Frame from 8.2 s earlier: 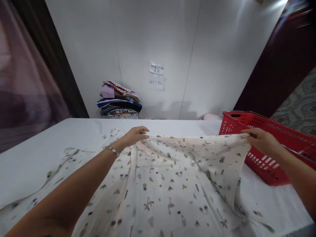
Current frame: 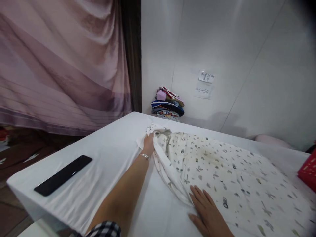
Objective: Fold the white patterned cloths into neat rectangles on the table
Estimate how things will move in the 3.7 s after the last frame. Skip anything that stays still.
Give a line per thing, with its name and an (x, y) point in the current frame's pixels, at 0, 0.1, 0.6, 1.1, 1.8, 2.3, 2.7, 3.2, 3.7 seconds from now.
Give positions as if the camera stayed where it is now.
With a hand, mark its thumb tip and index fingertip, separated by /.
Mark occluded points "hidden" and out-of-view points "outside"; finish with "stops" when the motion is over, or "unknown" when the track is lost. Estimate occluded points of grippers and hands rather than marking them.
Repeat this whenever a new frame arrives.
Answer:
white patterned cloth: (217, 171) (216, 171) (211, 176) (204, 172) (202, 170) (199, 171) (198, 169) stops
left hand: (155, 133)/(157, 133) (149, 136)/(152, 134) (154, 184)/(154, 184) (145, 153)/(143, 149) (120, 148)/(120, 147) (146, 153)/(148, 155) (145, 154)/(146, 161) (148, 155)/(147, 163) (148, 154)/(146, 164)
right hand: (192, 215)/(187, 194) (193, 216)/(187, 195) (170, 164)/(167, 160) (149, 164)/(149, 158) (174, 149)/(171, 149) (148, 157)/(147, 148) (150, 161)/(150, 149) (147, 165)/(148, 151) (146, 170)/(146, 152)

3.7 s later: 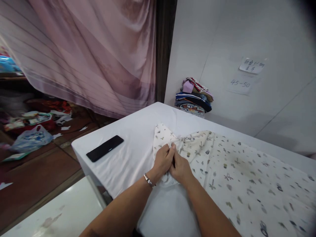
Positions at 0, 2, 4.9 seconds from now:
white patterned cloth: (232, 176) (205, 168) (200, 177)
left hand: (174, 146)/(170, 155) outside/(159, 228) unknown
right hand: (170, 161)/(172, 143) (194, 115)/(195, 105) (190, 132)/(192, 133)

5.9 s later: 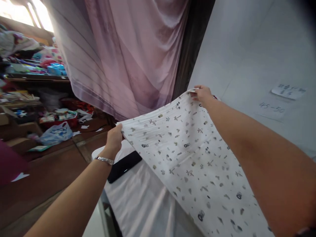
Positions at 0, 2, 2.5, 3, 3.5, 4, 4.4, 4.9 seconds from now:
white patterned cloth: (197, 161) (215, 186) (215, 186) (227, 195) (226, 194) (223, 193) (221, 192) (218, 189)
left hand: (124, 126)/(125, 129) (186, 171)/(185, 165) outside outside outside outside outside outside
right hand: (195, 91)/(193, 87) outside outside outside outside outside outside outside

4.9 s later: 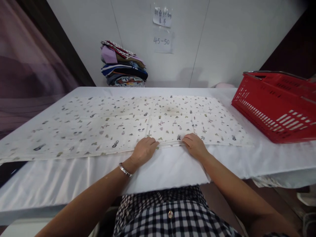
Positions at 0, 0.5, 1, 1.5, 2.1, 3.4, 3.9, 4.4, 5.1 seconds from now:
white patterned cloth: (133, 124) (134, 124) (132, 124) (132, 125) (131, 125) (138, 121) (144, 119) stops
left hand: (154, 144)/(157, 146) (155, 147)/(159, 148) (159, 145)/(161, 145) (158, 143)/(159, 147) (167, 149)/(169, 146) (182, 146)/(183, 146) (181, 145)/(183, 147) (185, 143)/(188, 145) (199, 147)/(200, 150)
right hand: (185, 140)/(182, 141) (186, 144)/(182, 147) (185, 143)/(180, 144) (185, 147)/(182, 145) (187, 142)/(181, 142) (203, 144)/(198, 141) (250, 140)/(250, 142) unknown

